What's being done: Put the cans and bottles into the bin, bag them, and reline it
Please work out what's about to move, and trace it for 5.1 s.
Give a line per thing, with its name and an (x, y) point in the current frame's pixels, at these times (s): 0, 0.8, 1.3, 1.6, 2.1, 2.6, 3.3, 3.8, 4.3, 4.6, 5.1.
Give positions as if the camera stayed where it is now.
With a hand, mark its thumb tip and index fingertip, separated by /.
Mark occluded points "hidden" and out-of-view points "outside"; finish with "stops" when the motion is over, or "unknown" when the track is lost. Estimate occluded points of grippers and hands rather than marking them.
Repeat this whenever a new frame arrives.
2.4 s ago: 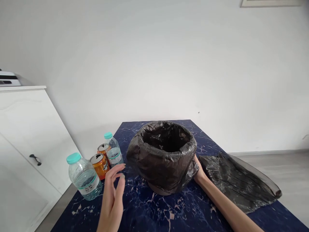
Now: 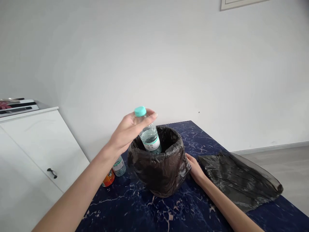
large clear water bottle with teal cap: (149, 133) (151, 149) (142, 155) stops
small clear water bottle with teal cap: (119, 165) (119, 165) (119, 165) (119, 165) (119, 165) (119, 165) (109, 148) (141, 135) (158, 148) hidden hidden
black plastic trash bag: (159, 163) (159, 163) (159, 163) (159, 163) (156, 157) (159, 162) stops
left hand: (157, 118)/(155, 116) (163, 150)/(159, 147) (155, 146)/(154, 150) (155, 167)/(158, 150) (154, 167)/(128, 143) (120, 161)/(114, 142) (105, 140)/(103, 132) (137, 126)/(136, 112) (161, 150)/(165, 141) (156, 141)/(164, 144) (117, 151)/(111, 145)
right hand: (180, 155)/(177, 157) (180, 155)/(177, 158) (179, 156)/(179, 162) (182, 150)/(181, 153) (165, 121)/(164, 121) (165, 125)/(166, 122) (160, 137)/(160, 131) (162, 136)/(161, 132) (164, 136)/(161, 137) (164, 137)/(160, 137) (159, 141)/(156, 139)

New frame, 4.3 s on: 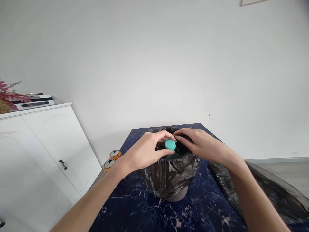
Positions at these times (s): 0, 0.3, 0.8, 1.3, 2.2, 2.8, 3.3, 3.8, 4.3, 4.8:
orange soda can: (116, 156) (116, 156) (116, 156) (123, 158) (179, 145) (167, 156) (167, 156) (167, 156) hidden hidden
orange soda can: (109, 166) (109, 166) (109, 166) (109, 166) (109, 166) (114, 173) (114, 143) (171, 145) (172, 150) (172, 150)
black plastic trash bag: (170, 167) (170, 167) (170, 167) (170, 167) (170, 167) (170, 167) (170, 167) (170, 167) (170, 167) (172, 159)
left hand: (175, 151)/(179, 141) (169, 141)/(177, 145) (126, 148)/(120, 142) (124, 152)/(124, 145) (178, 141)/(174, 127) (123, 163)/(118, 155) (115, 140)/(104, 131) (169, 130)/(164, 123) (137, 141)/(145, 149) (142, 136)/(142, 139)
right hand: (177, 137)/(173, 137) (177, 137)/(172, 137) (174, 141)/(168, 139) (174, 140)/(170, 139) (184, 131)/(179, 130) (180, 135)/(176, 134) (178, 136)/(174, 136) (181, 132)/(176, 130) (184, 126)/(181, 126) (185, 129)/(180, 126)

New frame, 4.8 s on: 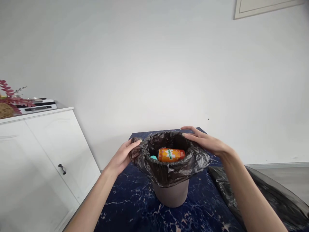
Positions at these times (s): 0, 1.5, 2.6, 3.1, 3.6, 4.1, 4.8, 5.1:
black plastic trash bag: (170, 163) (171, 146) (171, 142) (172, 139) (174, 134) (184, 142) (191, 147) (188, 146)
left hand: (142, 141)/(142, 143) (152, 136)/(155, 129) (135, 126)/(131, 127) (144, 119)/(140, 117) (141, 102)/(141, 104) (187, 122)/(192, 133) (188, 150)/(186, 156) (186, 133)/(187, 140)

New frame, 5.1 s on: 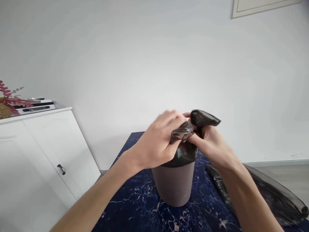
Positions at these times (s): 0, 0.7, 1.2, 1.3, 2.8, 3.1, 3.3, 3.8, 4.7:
black plastic trash bag: (184, 145) (184, 146) (183, 147) (182, 146) (177, 142) (184, 147) (184, 147) (179, 149) (173, 144)
left hand: (182, 132)/(183, 139) (197, 167)/(188, 120) (180, 146)/(177, 149) (179, 143)/(177, 146) (172, 132)/(175, 143) (179, 145)/(185, 153) (183, 146)/(187, 152) (180, 141)/(173, 153) (168, 132)/(171, 140)
right hand: (180, 132)/(183, 122) (178, 140)/(167, 146) (179, 134)/(173, 134) (179, 130)/(175, 129) (172, 132)/(171, 128) (168, 133)/(162, 134) (175, 122)/(165, 131) (180, 127)/(170, 135) (183, 119)/(183, 135)

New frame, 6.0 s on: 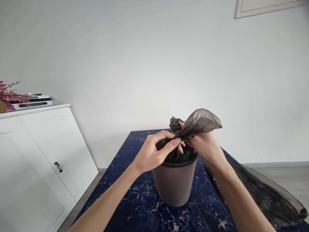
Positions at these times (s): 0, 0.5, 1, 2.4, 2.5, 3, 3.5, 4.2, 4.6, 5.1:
black plastic trash bag: (181, 146) (179, 145) (180, 148) (175, 149) (175, 148) (170, 148) (168, 148) (180, 131) (217, 113) (221, 125)
mauve waste bin with dark rim: (174, 178) (174, 178) (174, 178) (174, 178) (174, 178) (174, 178) (174, 178) (174, 175) (174, 170) (165, 158)
left hand: (182, 140)/(184, 150) (180, 140)/(184, 145) (177, 144)/(184, 145) (176, 135)/(179, 143) (174, 134)/(176, 142) (157, 134)/(156, 138) (170, 129)/(168, 138) (168, 162)/(148, 133) (173, 169)/(155, 141) (170, 155)/(154, 147)
right hand: (177, 127)/(182, 135) (171, 137)/(174, 146) unknown

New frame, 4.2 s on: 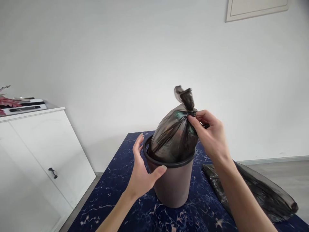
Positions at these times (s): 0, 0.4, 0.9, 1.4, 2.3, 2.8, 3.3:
black plastic trash bag: (175, 133) (209, 116) (215, 126) (199, 147) (200, 149) stops
mauve waste bin with dark rim: (170, 177) (171, 172) (164, 160) (154, 156) (149, 156) stops
black plastic trash bag: (253, 191) (253, 191) (253, 191) (253, 191) (253, 191) (221, 197) (192, 216)
left hand: (164, 164)/(143, 136) (169, 171)/(151, 144) (167, 157)/(150, 150) (157, 153)/(141, 146) (132, 162)/(131, 164) (133, 170)/(131, 170) (130, 200)/(133, 199)
right hand: (188, 117)/(191, 122) (246, 104)/(243, 112) (232, 114)/(234, 119) (214, 133)/(214, 136) (219, 133)/(221, 128) (223, 203)/(219, 188) (214, 197)/(213, 183)

